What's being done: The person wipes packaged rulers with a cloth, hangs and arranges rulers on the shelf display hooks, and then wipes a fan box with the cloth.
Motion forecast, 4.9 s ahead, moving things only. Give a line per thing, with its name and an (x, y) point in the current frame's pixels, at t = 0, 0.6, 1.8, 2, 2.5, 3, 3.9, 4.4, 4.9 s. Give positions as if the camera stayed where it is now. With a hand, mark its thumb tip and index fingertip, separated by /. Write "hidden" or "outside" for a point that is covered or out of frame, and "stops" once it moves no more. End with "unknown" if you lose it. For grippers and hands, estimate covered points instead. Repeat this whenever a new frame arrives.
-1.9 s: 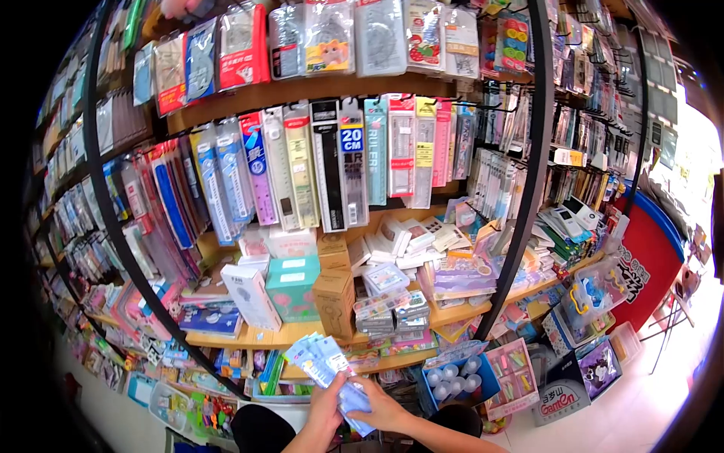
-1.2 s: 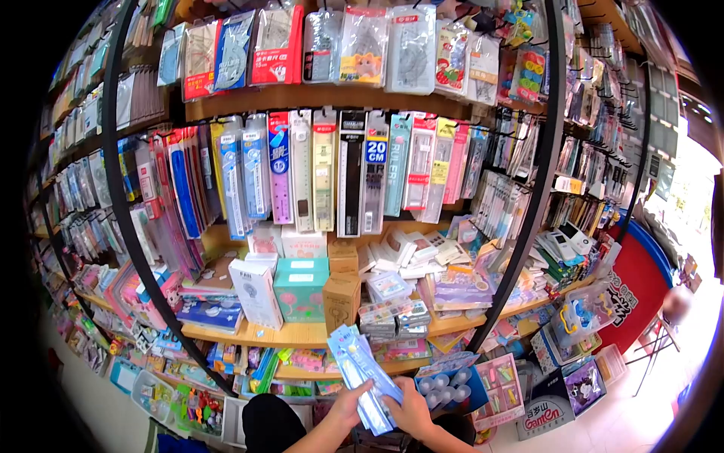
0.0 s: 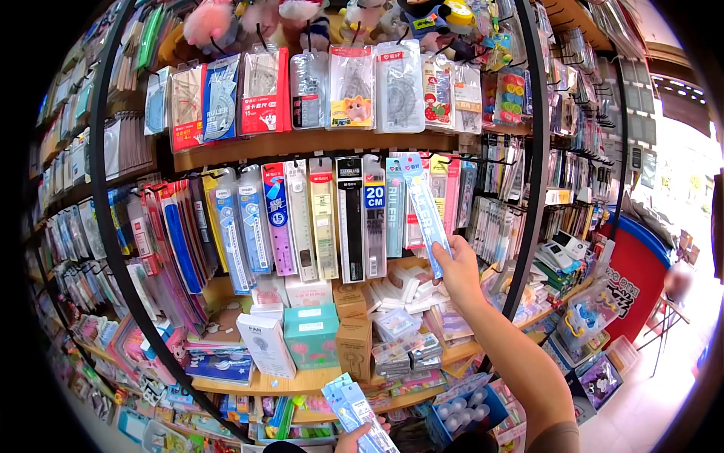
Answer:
bunch of packaged rulers: (358, 412) (358, 419) (359, 425) (362, 427) (360, 429) (363, 433) (361, 431) (357, 435) (356, 435)
blue packaged ruler: (425, 213) (418, 215) (391, 207) stops
teal packaged ruler: hidden hidden hidden hidden hidden hidden hidden (372, 415) (435, 305)
right hand: (434, 245)/(435, 248) (424, 241)/(428, 243) (391, 425)/(395, 418) (399, 419)/(399, 413) (389, 428)/(395, 420) (380, 442)/(387, 437) (379, 435)/(386, 435) (387, 427)/(391, 428) (429, 337)/(440, 332)

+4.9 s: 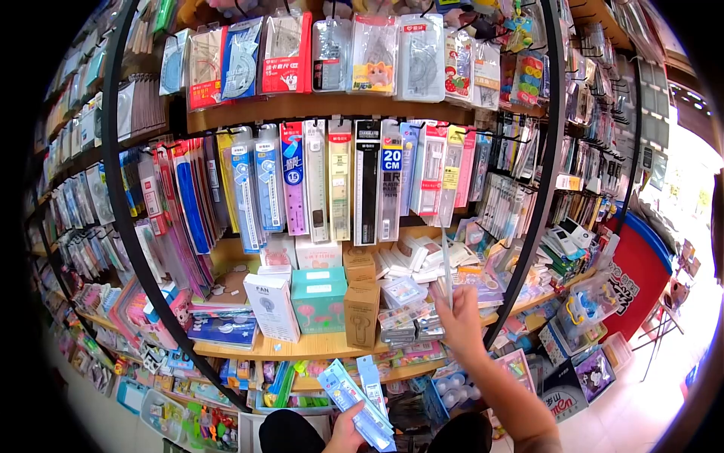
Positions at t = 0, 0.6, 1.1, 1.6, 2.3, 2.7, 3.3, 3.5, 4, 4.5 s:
bunch of packaged rulers: (358, 403) (351, 404) (350, 404) (338, 392) (343, 394) (340, 394) (340, 395) (339, 394) (342, 394) (335, 396)
teal packaged ruler: (447, 270) (436, 164) (420, 173) (409, 169) (409, 169) (409, 169) (409, 169) (409, 169) (409, 169) hidden
lavender packaged ruler: hidden hidden hidden hidden (426, 298) (436, 168) (428, 159) (424, 158) (425, 158) (402, 168)
left hand: (363, 402)/(375, 396) (359, 407)/(371, 400) (356, 405)/(367, 396) (347, 397)/(351, 383) (352, 396)/(355, 382) (350, 398)/(346, 379) (346, 398)/(353, 384) stops
right hand: (439, 301)/(450, 297) (436, 199)/(451, 174) (413, 201)/(427, 174) (359, 398)/(370, 380) (418, 297)/(429, 299) (430, 174)/(443, 148) (425, 168)/(435, 142) (420, 167)/(430, 142) (423, 170)/(433, 143) (382, 208)/(392, 187)

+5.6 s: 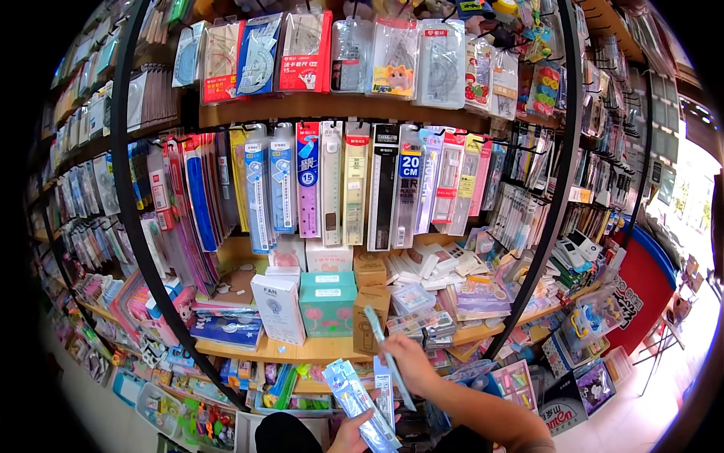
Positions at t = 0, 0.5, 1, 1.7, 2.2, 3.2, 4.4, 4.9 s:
teal packaged ruler: (388, 357) (457, 171) (448, 165) (429, 180) (429, 180) (429, 180) hidden hidden
lavender packaged ruler: hidden hidden hidden (366, 383) (386, 366) (451, 188) (430, 180) (430, 180)
teal packaged ruler: hidden hidden hidden hidden hidden hidden (451, 230) (452, 192)
left hand: (372, 411)/(379, 398) (368, 411)/(375, 394) (361, 409)/(369, 392) (350, 406)/(359, 390) (365, 410)/(378, 399) (362, 406)/(370, 403) (376, 409)/(380, 409) (370, 408)/(372, 409)
right hand: (383, 345)/(386, 349) (448, 175)/(463, 152) (443, 172)/(454, 151) (371, 377)/(365, 378) (386, 350)/(378, 349) (441, 168)/(447, 146) (459, 202)/(460, 203) (458, 156)/(461, 161)

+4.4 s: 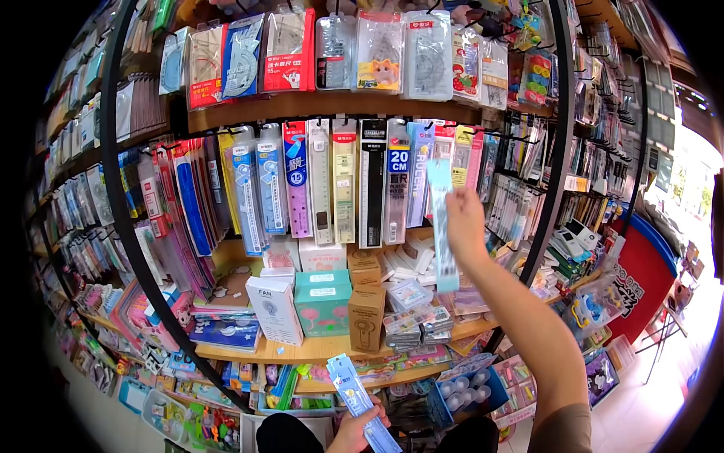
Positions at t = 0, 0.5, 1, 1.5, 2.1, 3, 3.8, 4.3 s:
bunch of packaged rulers: (361, 402) (354, 402) (355, 402) (353, 401) (350, 403) (355, 401) (342, 398) (343, 398)
teal packaged ruler: (443, 224) (442, 185) (454, 184) (441, 159) (426, 178) (419, 172) (419, 172) hidden
blue packaged ruler: hidden hidden hidden hidden hidden (411, 302) (438, 182) (422, 177)
left hand: (375, 407)/(378, 407) (369, 406)/(370, 407) (370, 407)/(371, 406) (368, 407)/(368, 406) (331, 397)/(365, 400) (356, 399)/(370, 401) (329, 394)/(356, 402) (334, 394)/(359, 392)
right hand: (449, 195)/(451, 196) (447, 149)/(450, 153) (458, 149)/(461, 154) (431, 151)/(444, 137) (416, 173)/(430, 144) (416, 280)/(419, 281) (434, 145)/(435, 146) (432, 163)/(447, 156)

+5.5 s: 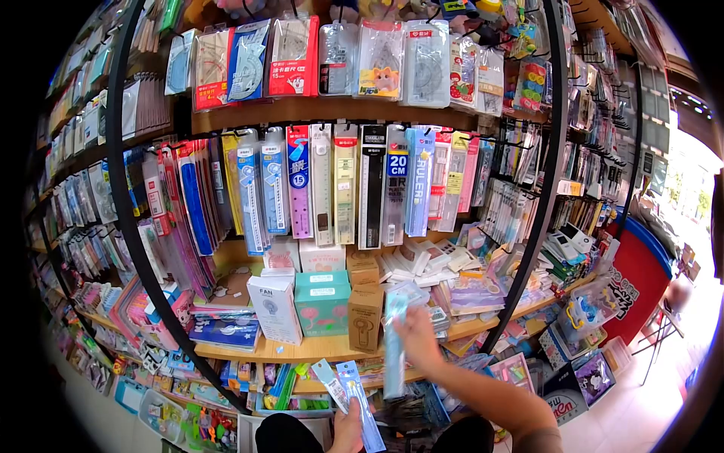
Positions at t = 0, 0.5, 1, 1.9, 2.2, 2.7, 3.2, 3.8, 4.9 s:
teal packaged ruler: (395, 343) (439, 191) (434, 190) (416, 180) (416, 180) (416, 180) (416, 180) (416, 180) hidden
blue packaged ruler: (361, 405) (358, 401) (351, 400) (360, 401) (363, 403) (419, 282) (442, 179) (425, 177) (415, 179)
teal packaged ruler: (333, 386) (331, 382) (325, 382) (339, 386) (337, 387) (344, 397) (336, 394) (338, 392) (392, 307)
left hand: (350, 399)/(364, 405) (350, 396)/(366, 403) (344, 395)/(356, 400) (352, 394)/(365, 402) (356, 399)/(365, 398) (354, 399)/(365, 400) (346, 397)/(355, 400) (346, 396)/(358, 396) (364, 415)/(376, 418)
right hand: (396, 321)/(403, 313) (433, 152)/(435, 132) (424, 160)/(430, 137) (350, 385)/(345, 385) (362, 383)/(347, 380) (418, 252)/(413, 251) (431, 143)/(436, 129) (419, 165)/(429, 138) (394, 270)/(390, 272)

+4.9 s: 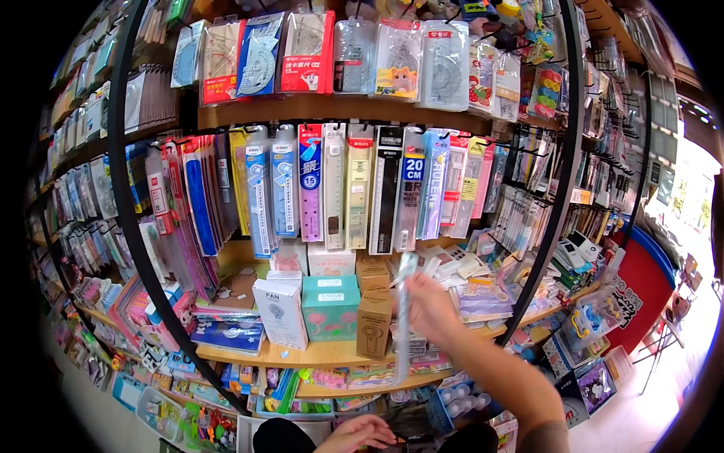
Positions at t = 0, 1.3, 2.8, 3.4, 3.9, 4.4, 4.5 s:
teal packaged ruler: (404, 316) (432, 185) stops
blue cloth: hidden hidden outside outside outside (272, 431) (333, 430)
left hand: (373, 426)/(384, 427) (288, 420)/(290, 422) outside outside outside (276, 434)/(265, 422) (349, 443)/(346, 432)
right hand: (410, 279)/(405, 281) (445, 226)/(450, 191) (419, 449)/(420, 442) outside/(416, 452) outside/(414, 452) (394, 436)/(385, 434) (384, 434)/(374, 429)

